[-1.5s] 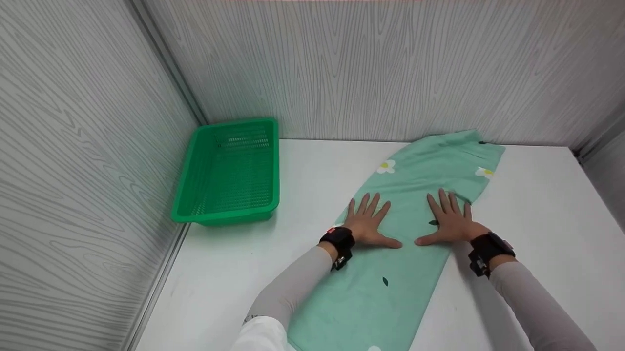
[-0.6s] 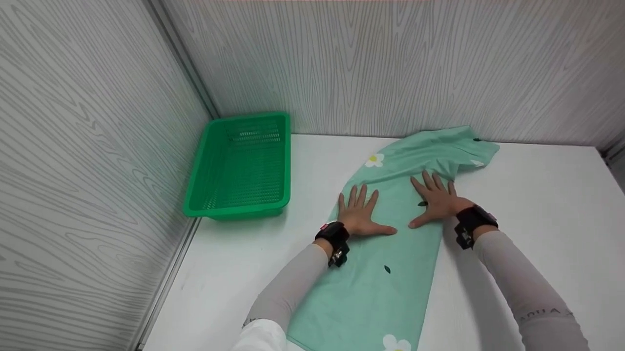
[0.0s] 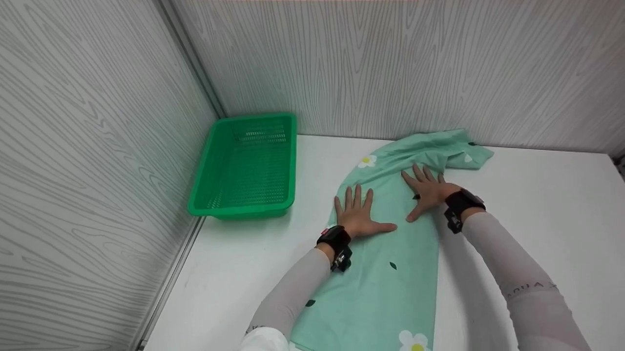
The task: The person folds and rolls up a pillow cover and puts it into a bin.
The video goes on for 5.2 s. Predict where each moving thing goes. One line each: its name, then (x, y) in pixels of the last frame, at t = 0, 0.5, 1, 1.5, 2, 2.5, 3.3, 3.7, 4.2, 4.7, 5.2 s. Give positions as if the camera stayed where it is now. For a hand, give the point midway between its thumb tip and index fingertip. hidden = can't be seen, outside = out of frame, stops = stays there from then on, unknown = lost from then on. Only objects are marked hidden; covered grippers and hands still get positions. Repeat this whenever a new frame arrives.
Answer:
green floral pillow cover: (390, 209) (391, 210) (390, 213) (390, 215) (391, 217) (391, 219) (391, 220) (393, 222) (394, 220) (394, 221) (396, 227)
left hand: (378, 203) (377, 203) (390, 267) (393, 317) (390, 305) (391, 325) (398, 342) (400, 329) (396, 332) (363, 330) (355, 329)
right hand: (402, 190) (405, 195) (396, 247) (400, 287) (407, 301) (402, 333) outside (402, 344) (405, 322) (414, 337) (438, 346)

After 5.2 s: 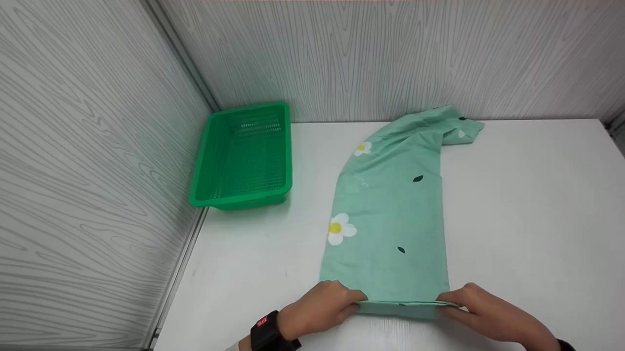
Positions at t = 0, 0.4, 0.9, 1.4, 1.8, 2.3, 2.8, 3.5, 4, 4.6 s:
left hand: (356, 302) (350, 293) (345, 291) (335, 284) (333, 279) (349, 303) (350, 297) (349, 288) (343, 273) (337, 263)
right hand: (435, 311) (440, 304) (438, 303) (436, 305) (436, 305) (424, 306) (396, 316) (416, 299) (436, 289) (438, 283)

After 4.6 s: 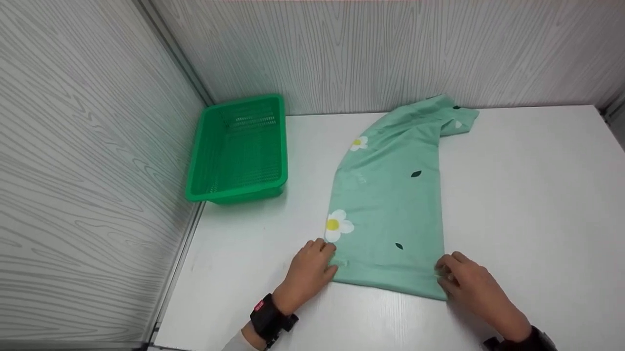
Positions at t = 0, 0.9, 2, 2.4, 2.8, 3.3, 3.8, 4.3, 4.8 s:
green floral pillow cover: (389, 195) (389, 193) (395, 194) (395, 194) (395, 193) (396, 193) (402, 196) (405, 200) (406, 200)
left hand: (334, 255) (352, 263) (344, 246) (355, 258) (354, 253) (352, 251) (346, 256) (349, 253) (346, 260)
right hand: (434, 271) (404, 278) (426, 260) (428, 258) (415, 275) (424, 270) (430, 273) (429, 269) (437, 272)

